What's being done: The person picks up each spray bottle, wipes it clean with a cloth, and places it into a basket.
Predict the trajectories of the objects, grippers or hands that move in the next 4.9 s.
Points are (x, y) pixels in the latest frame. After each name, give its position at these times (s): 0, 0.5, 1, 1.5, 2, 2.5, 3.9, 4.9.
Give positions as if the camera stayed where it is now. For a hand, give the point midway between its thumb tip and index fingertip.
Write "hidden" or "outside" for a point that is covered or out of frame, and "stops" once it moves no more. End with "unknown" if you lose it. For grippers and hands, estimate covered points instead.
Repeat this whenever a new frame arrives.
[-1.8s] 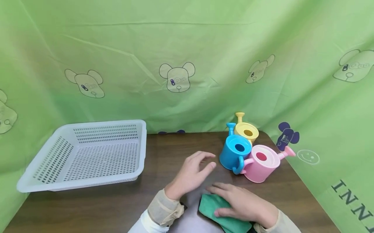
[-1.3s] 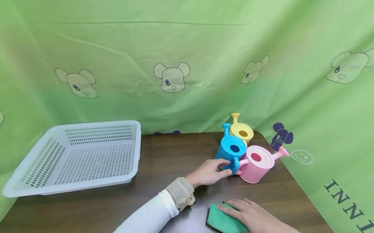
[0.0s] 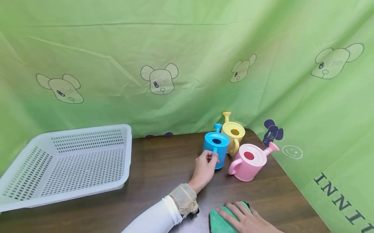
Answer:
blue watering can: (216, 148) (203, 150) (190, 145) (161, 134) (139, 128) (130, 126) (137, 125) (132, 121)
green cleaning cloth: (225, 221) (223, 220) (223, 217) (213, 193) (187, 151) (180, 123) (158, 129) (153, 132)
left hand: (222, 156) (202, 151) (182, 149) (146, 142) (122, 142) (112, 140) (133, 139) (138, 137)
right hand: (225, 230) (224, 228) (224, 224) (218, 193) (192, 149) (183, 120) (164, 129) (158, 134)

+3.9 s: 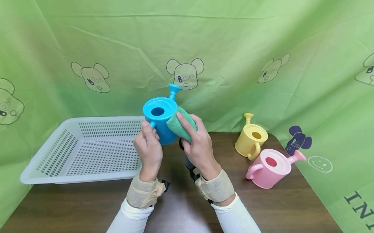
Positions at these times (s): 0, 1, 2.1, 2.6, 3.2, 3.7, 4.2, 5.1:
blue watering can: (161, 119) (157, 115) (144, 114) (144, 114) (157, 122) (162, 124) (158, 121) (152, 116)
green cleaning cloth: (181, 125) (175, 127) (170, 132) (173, 131) (181, 127) (184, 126) (182, 127) (185, 126)
left hand: (155, 133) (160, 131) (131, 129) (126, 130) (137, 129) (144, 129) (139, 130) (130, 131)
right hand: (185, 125) (179, 130) (174, 136) (178, 134) (184, 129) (187, 127) stops

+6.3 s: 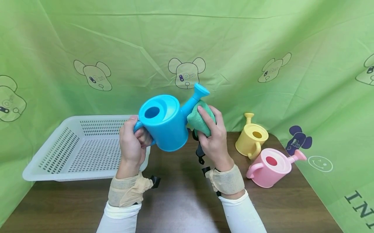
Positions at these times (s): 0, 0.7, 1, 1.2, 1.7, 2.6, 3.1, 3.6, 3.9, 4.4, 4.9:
blue watering can: (164, 122) (168, 127) (169, 128) (167, 125) (162, 122) (170, 139) (169, 137) (166, 135) (162, 131) (161, 127) (161, 130)
green cleaning cloth: (200, 118) (207, 119) (207, 120) (202, 119) (197, 120) (197, 116) (199, 116) (212, 121) (214, 117) (222, 114) (222, 114)
left hand: (139, 128) (140, 129) (141, 129) (138, 129) (134, 128) (143, 130) (142, 128) (139, 129) (135, 129) (134, 129) (133, 134)
right hand: (203, 118) (210, 117) (208, 118) (203, 119) (197, 121) (199, 122) (204, 122) (211, 116) (216, 114) (223, 112) (225, 113)

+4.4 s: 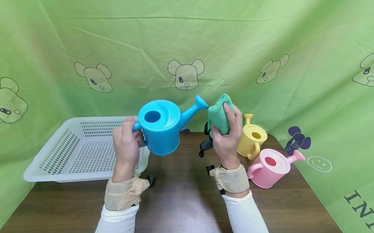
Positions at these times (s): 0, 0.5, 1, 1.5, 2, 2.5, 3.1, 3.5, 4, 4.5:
blue watering can: (161, 127) (161, 130) (157, 129) (149, 123) (148, 123) (152, 123) (152, 118) (149, 116) (141, 115) (137, 111)
green cleaning cloth: (220, 115) (220, 115) (221, 115) (215, 115) (190, 126) (194, 123) (197, 121) (190, 123) (182, 128) (174, 132)
left hand: (135, 129) (133, 134) (129, 133) (121, 130) (120, 131) (127, 131) (130, 132) (130, 132) (128, 134) (124, 134)
right hand: (222, 113) (223, 114) (223, 114) (216, 115) (192, 127) (195, 124) (197, 121) (190, 125) (182, 130) (176, 136)

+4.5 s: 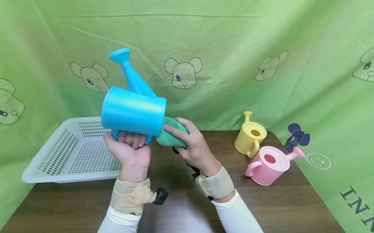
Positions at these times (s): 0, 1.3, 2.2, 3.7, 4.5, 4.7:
blue watering can: (134, 111) (148, 114) (159, 117) (165, 131) (159, 129) (154, 128)
green cleaning cloth: (172, 132) (190, 123) (189, 123) (191, 120) (186, 124) (183, 126)
left hand: (120, 135) (128, 136) (139, 134) (160, 141) (153, 136) (147, 134)
right hand: (174, 136) (191, 125) (190, 125) (195, 122) (191, 126) (189, 129)

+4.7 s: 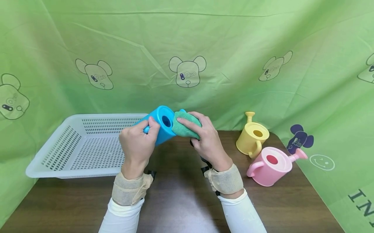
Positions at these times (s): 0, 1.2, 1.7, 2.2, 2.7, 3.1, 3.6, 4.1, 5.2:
blue watering can: (158, 126) (168, 136) (166, 139) (166, 145) (162, 154) (154, 155) (159, 164) (179, 173) (190, 176)
green cleaning cloth: (186, 125) (188, 125) (196, 125) (200, 129) (194, 138) (194, 136) (194, 136) (195, 136) (192, 135)
left hand: (150, 132) (161, 138) (153, 140) (141, 142) (133, 141) (128, 140) (135, 145) (158, 151) (169, 153)
right hand: (192, 128) (193, 128) (201, 128) (205, 131) (198, 141) (198, 138) (199, 137) (200, 138) (197, 137)

